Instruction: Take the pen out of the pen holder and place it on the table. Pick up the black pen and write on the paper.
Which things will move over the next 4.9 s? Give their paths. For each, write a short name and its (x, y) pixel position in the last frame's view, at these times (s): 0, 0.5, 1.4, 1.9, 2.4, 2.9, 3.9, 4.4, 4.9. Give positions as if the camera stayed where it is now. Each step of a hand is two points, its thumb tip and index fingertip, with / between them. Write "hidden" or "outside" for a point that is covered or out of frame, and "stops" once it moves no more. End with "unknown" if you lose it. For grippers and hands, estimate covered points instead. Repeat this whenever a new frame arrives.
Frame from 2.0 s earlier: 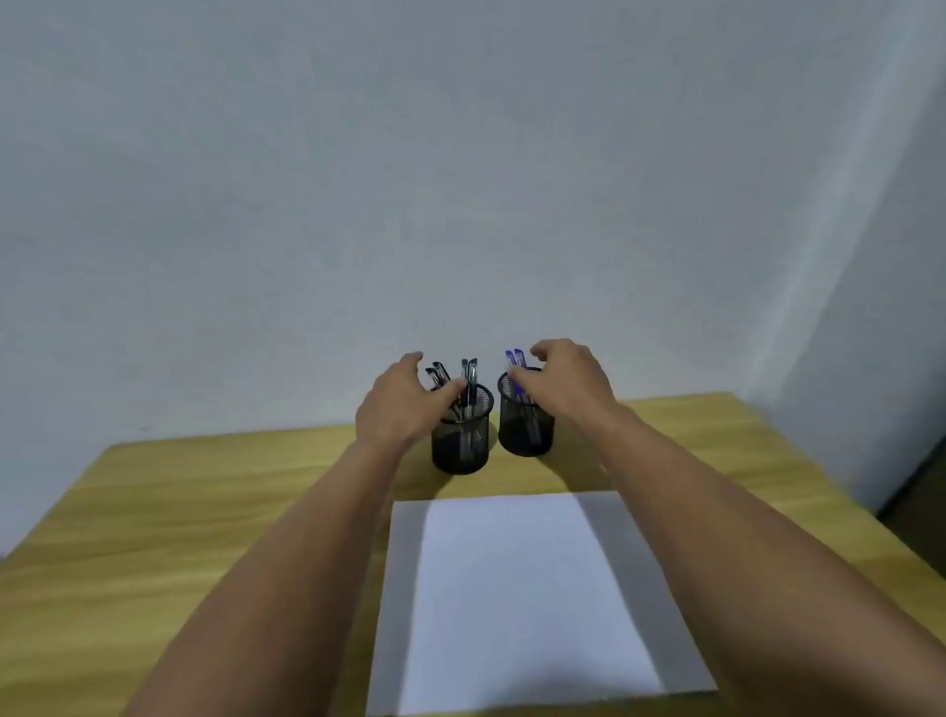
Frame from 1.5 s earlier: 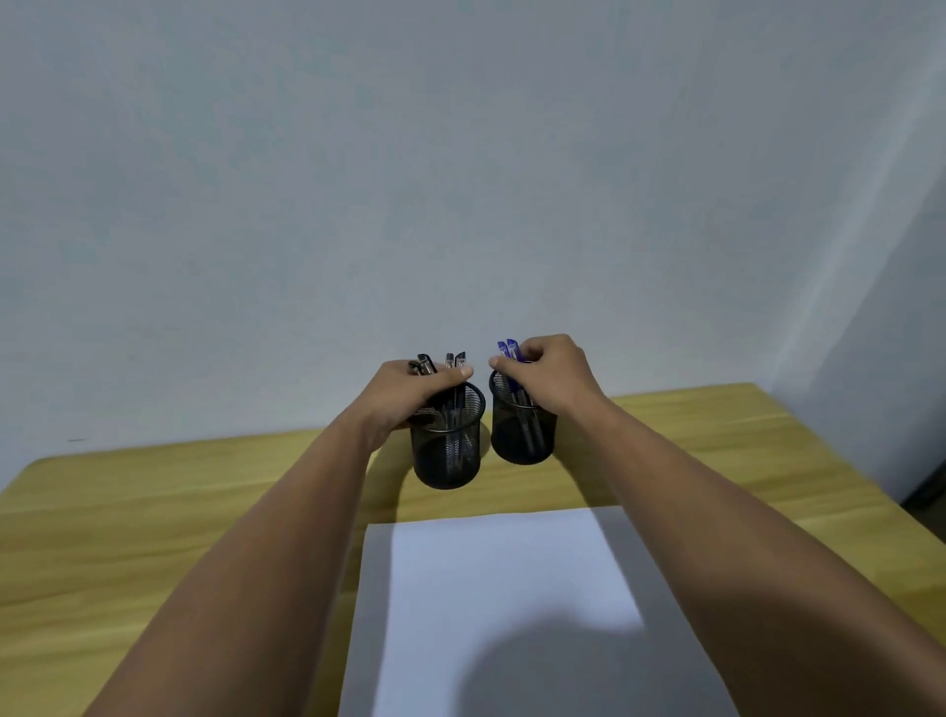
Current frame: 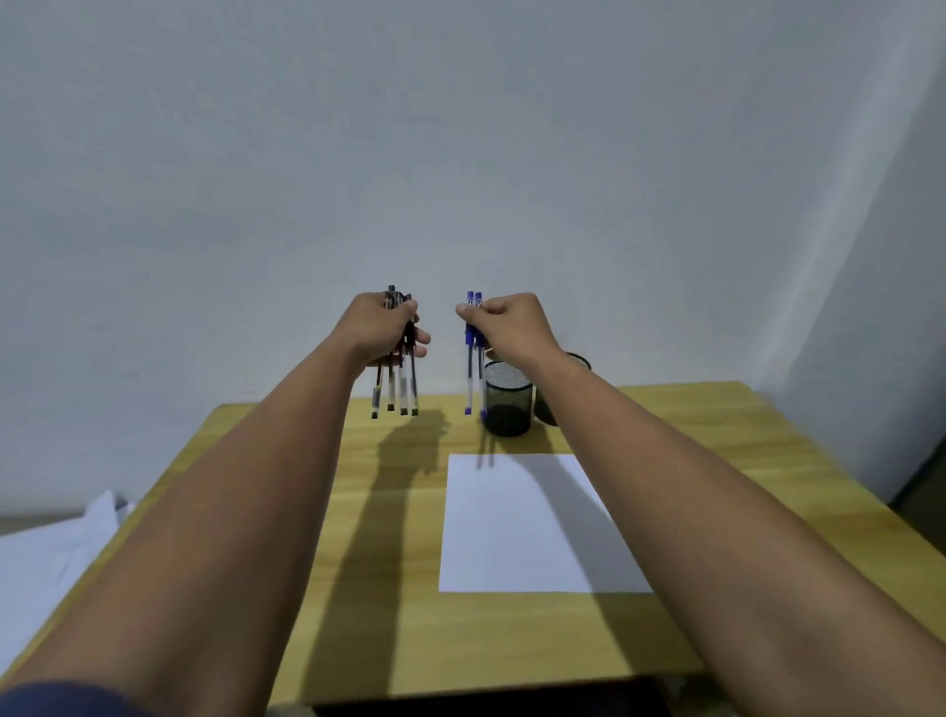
bunch of black pens: (396, 355) (348, 478) (336, 486) (345, 491) stops
pair of blue pens: (475, 352) (400, 475) (396, 485) (394, 493) stops
black pen: hidden hidden (376, 480) (390, 435) (487, 402) (600, 362) (556, 491) (548, 475) (523, 449)
left hand: (410, 300)/(415, 320) (370, 434)/(363, 455) (341, 465)/(335, 460) (371, 445)/(379, 427) (471, 426)/(467, 445) (440, 452)/(435, 478) (496, 512)/(479, 472) (503, 531)/(475, 481) (497, 535)/(475, 478)
right hand: (460, 307)/(473, 336) (392, 443)/(410, 459) (378, 471)/(385, 463) (397, 438)/(398, 444) (483, 387)/(471, 404) (596, 359)/(587, 369) (544, 499)/(548, 474) (526, 458)/(526, 467) (501, 438)/(494, 448)

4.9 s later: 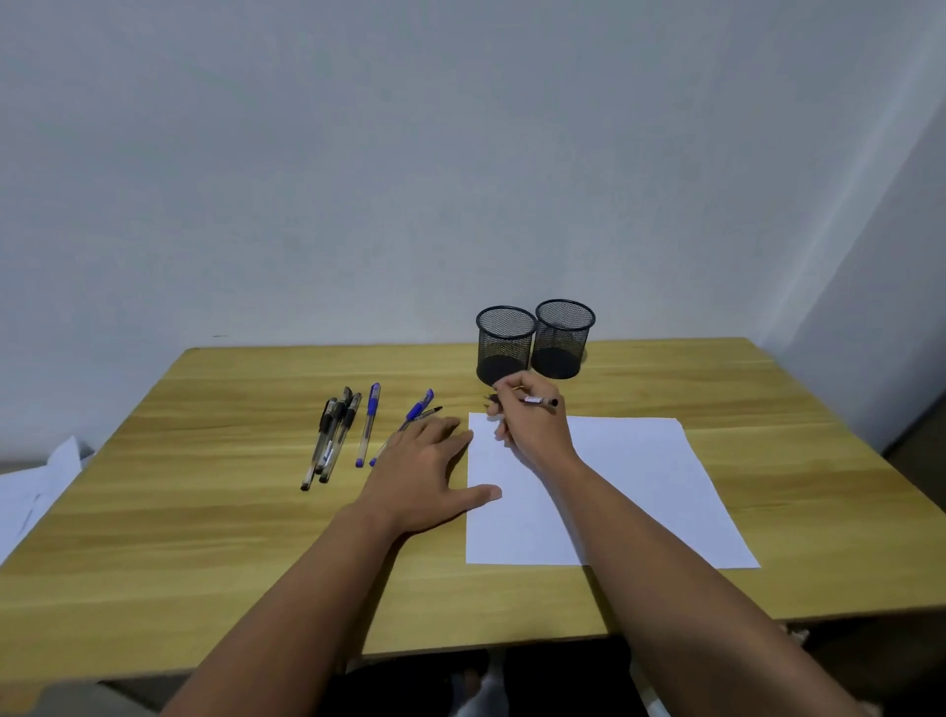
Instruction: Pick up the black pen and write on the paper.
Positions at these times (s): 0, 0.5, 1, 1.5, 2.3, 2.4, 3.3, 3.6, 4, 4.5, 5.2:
right hand: (499, 387)/(492, 397) (491, 398)/(484, 407) (472, 392)/(487, 418) (469, 399)/(482, 421) (474, 394)/(485, 422) (472, 396)/(484, 423) (482, 398)/(491, 423) (480, 399)/(490, 424) (485, 400)/(498, 425) (489, 400)/(498, 422) (497, 403)/(505, 422)

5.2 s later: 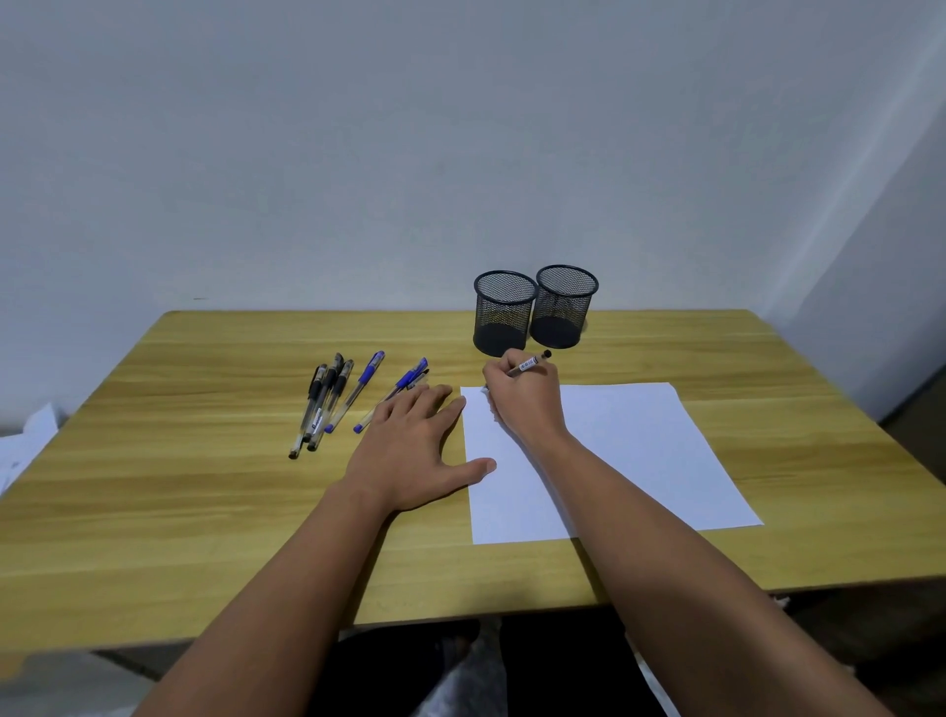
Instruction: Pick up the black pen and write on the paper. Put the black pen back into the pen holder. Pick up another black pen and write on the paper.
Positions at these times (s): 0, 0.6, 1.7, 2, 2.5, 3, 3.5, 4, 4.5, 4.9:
black pen: (517, 370) (529, 365) (522, 348) (510, 353) (495, 346) (487, 331) (724, 351) outside hidden hidden
left hand: (490, 458)/(465, 392) (490, 460)/(465, 394) (420, 378)/(417, 371) (427, 366)/(439, 366) (441, 343)/(438, 332) (455, 308)/(461, 311) (644, 321)/(626, 306) outside/(910, 482) outside/(935, 466) outside/(919, 476)
right hand: (495, 371)/(504, 391) (496, 356)/(502, 378) (509, 339)/(505, 345) (503, 345)/(501, 353) (511, 341)/(494, 346) (494, 342)/(494, 349) (706, 359)/(719, 364) outside outside/(943, 713) outside

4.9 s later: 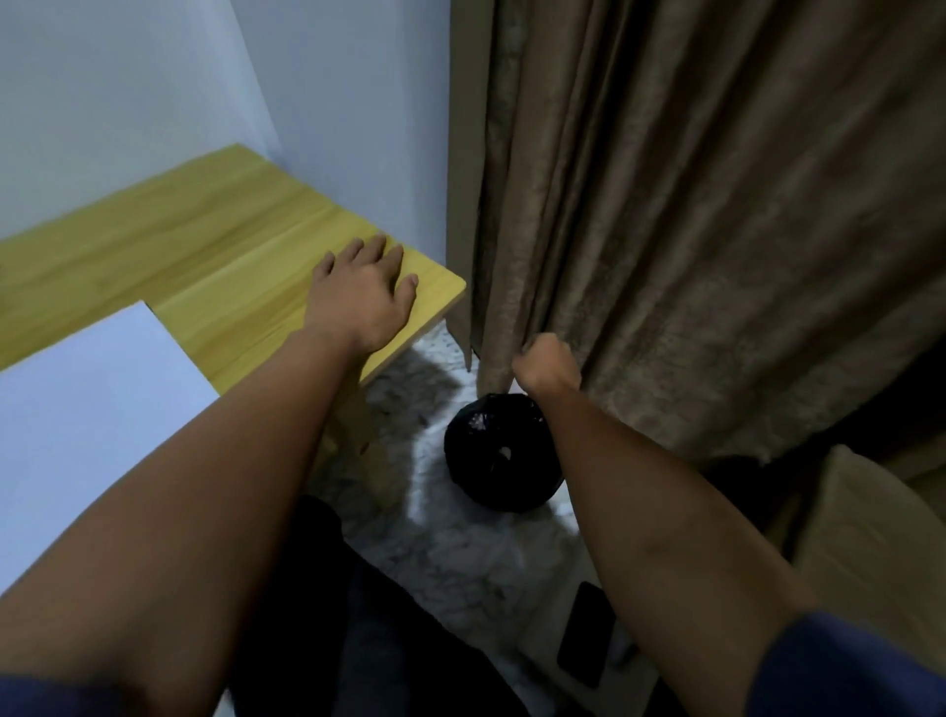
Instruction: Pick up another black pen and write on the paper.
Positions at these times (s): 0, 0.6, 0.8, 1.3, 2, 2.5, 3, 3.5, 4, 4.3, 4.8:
white sheet of paper: (81, 429) (81, 429) (81, 429) (81, 429) (81, 429) (81, 429) (81, 429) (81, 429) (52, 455) (51, 452) (1, 476)
left hand: (410, 277)/(396, 252) (39, 299)/(19, 261) outside outside outside outside outside outside outside outside outside
right hand: (519, 355)/(527, 360) (198, 223)/(202, 227) outside outside outside outside outside outside outside outside outside

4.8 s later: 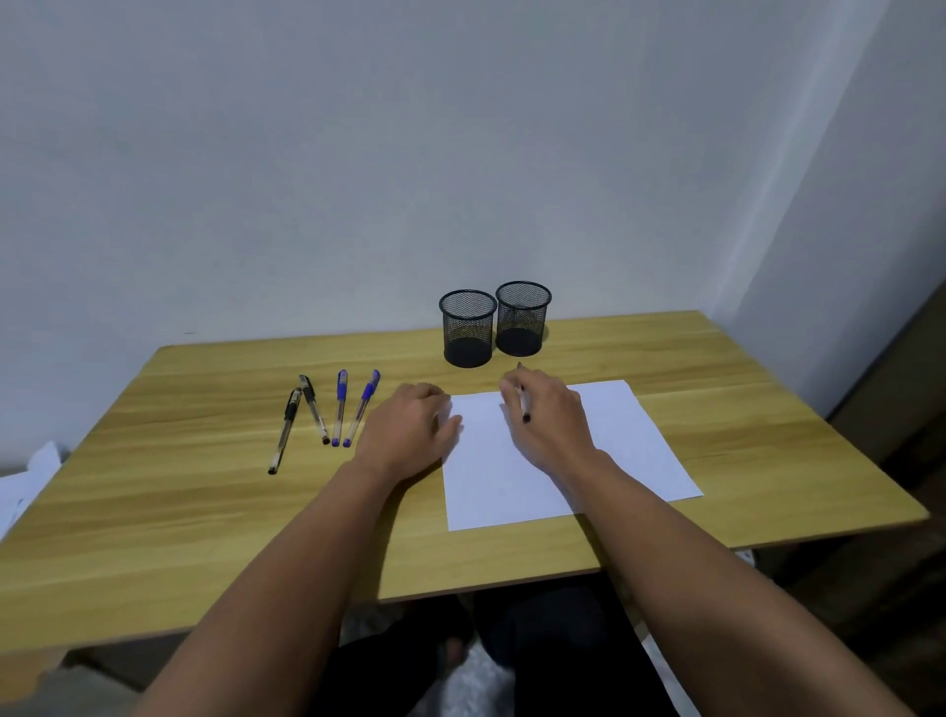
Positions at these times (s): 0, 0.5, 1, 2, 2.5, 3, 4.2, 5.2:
black pen: (523, 393) (504, 366) (505, 379) (501, 379) (500, 380) (499, 381) (508, 376) (506, 377)
left hand: (457, 416)/(445, 406) (469, 440)/(442, 426) (464, 444)/(441, 410) stops
right hand: (506, 385)/(505, 390) (482, 358)/(475, 372) (463, 366)/(476, 394) (468, 374)/(478, 401) (467, 376)/(477, 400) (464, 376)/(475, 400) (477, 375)/(492, 399) (482, 379)/(496, 401)

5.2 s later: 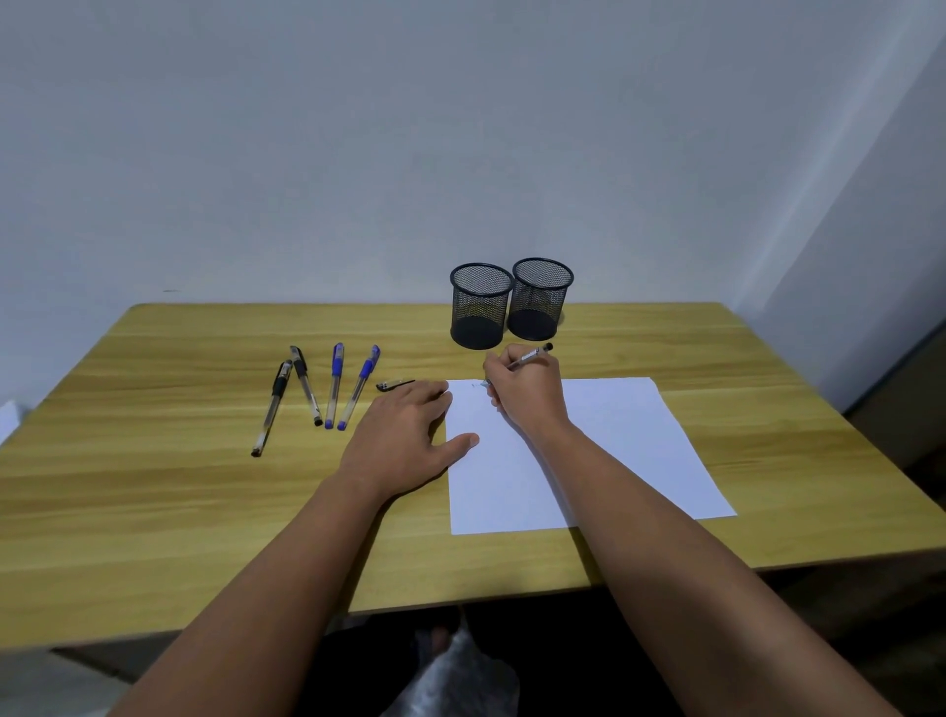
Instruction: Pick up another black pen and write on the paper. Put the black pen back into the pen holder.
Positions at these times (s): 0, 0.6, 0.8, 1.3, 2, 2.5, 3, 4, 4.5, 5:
black pen: (520, 362) (523, 362) (525, 363) (522, 362) (524, 360) (547, 352) (539, 337) (495, 344) (499, 357) (536, 229)
left hand: (473, 434)/(449, 391) (473, 435)/(449, 394) (473, 435)/(449, 393) (472, 434)/(448, 393) (471, 434)/(449, 392) (472, 435)/(450, 393) (425, 383)/(422, 363) (420, 345)/(439, 344) (464, 328)/(470, 338) (480, 295)/(445, 258)
right hand: (495, 362)/(508, 387) (488, 334)/(494, 373) (492, 352)/(500, 381) (497, 361)/(501, 385) (502, 361)/(510, 385) (516, 345)/(516, 362) (523, 312)/(512, 339) (488, 337)/(485, 344) (507, 366)/(506, 369) (529, 243)/(537, 238)

